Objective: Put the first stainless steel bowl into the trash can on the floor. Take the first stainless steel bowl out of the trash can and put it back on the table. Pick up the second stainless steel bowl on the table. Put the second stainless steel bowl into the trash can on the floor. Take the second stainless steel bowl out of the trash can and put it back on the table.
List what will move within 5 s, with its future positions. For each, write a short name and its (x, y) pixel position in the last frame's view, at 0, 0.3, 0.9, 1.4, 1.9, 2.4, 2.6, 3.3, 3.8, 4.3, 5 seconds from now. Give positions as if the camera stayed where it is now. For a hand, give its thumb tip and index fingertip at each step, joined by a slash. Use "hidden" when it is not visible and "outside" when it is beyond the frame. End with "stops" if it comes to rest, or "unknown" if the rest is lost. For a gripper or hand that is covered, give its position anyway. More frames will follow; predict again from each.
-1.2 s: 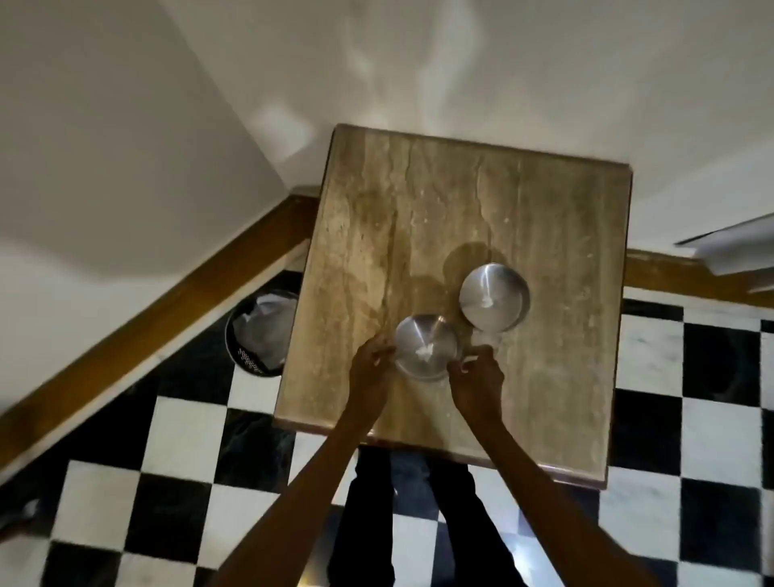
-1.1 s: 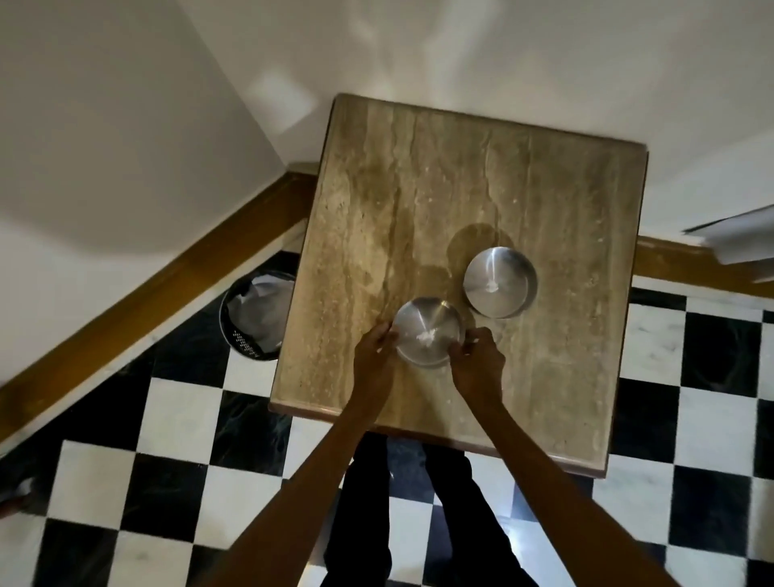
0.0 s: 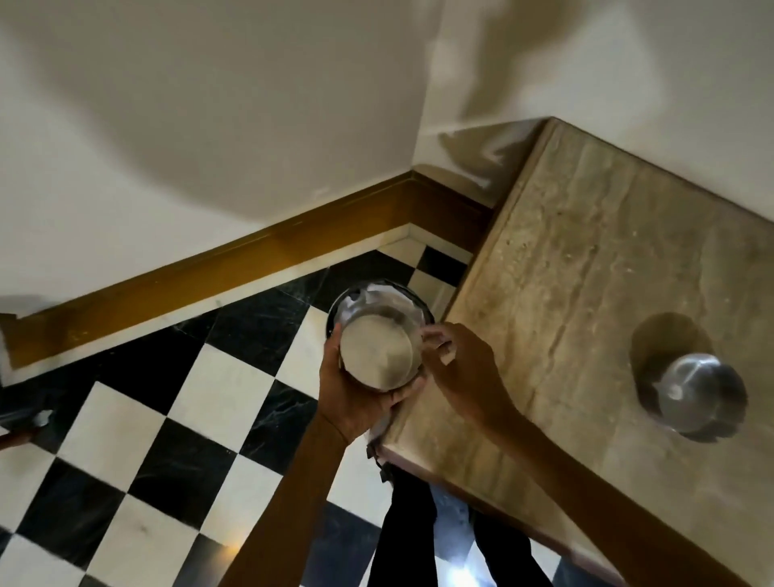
stainless steel bowl: (381, 346) (380, 319) (378, 326) (381, 326) (402, 341) (563, 329) (604, 297) (647, 253) stops
stainless steel bowl: (700, 397) (700, 397) (700, 397) (700, 397) (700, 397) (700, 397) (700, 397) (679, 394) (618, 412) (398, 352) (384, 329)
left hand: (348, 326)/(388, 328) (396, 324)/(367, 308) (401, 363)/(364, 301) (405, 358)/(368, 298) (405, 338)/(406, 325) (553, 321)/(555, 322) (603, 296)/(591, 287) (652, 376)/(643, 365) (595, 396)/(619, 414) (366, 330)/(405, 330) (396, 369)/(373, 300)
right hand: (424, 347)/(422, 331) (391, 321)/(394, 289) (367, 378)/(372, 315) (367, 380)/(376, 316) (440, 338)/(445, 301) (611, 349)/(603, 332) (653, 330)/(644, 335) (733, 410)/(727, 392) (675, 438)/(667, 414) (440, 371)/(438, 342) (363, 371)/(377, 319)

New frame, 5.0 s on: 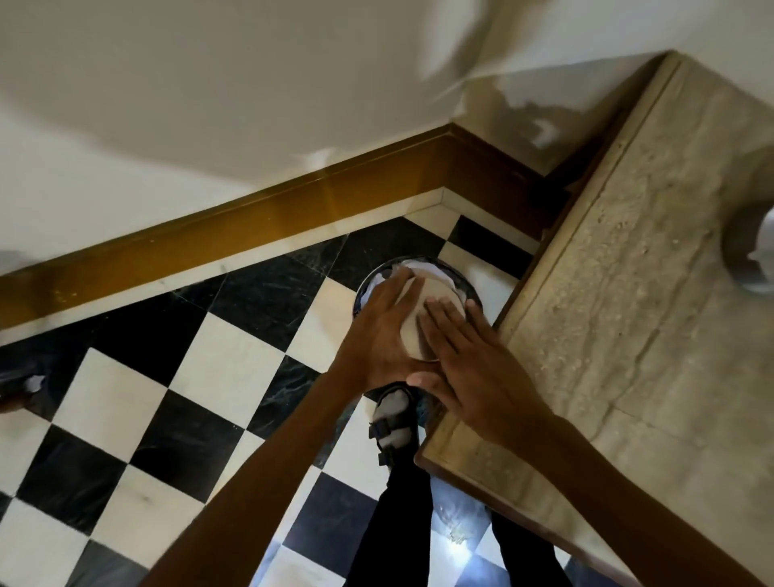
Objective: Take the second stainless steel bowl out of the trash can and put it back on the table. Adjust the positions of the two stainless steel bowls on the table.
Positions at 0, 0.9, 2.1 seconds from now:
stainless steel bowl: (429, 317) (435, 311) outside
left hand: (442, 366)/(416, 280) (454, 357)/(416, 277) outside
right hand: (410, 374)/(425, 307) (415, 375)/(432, 302) outside

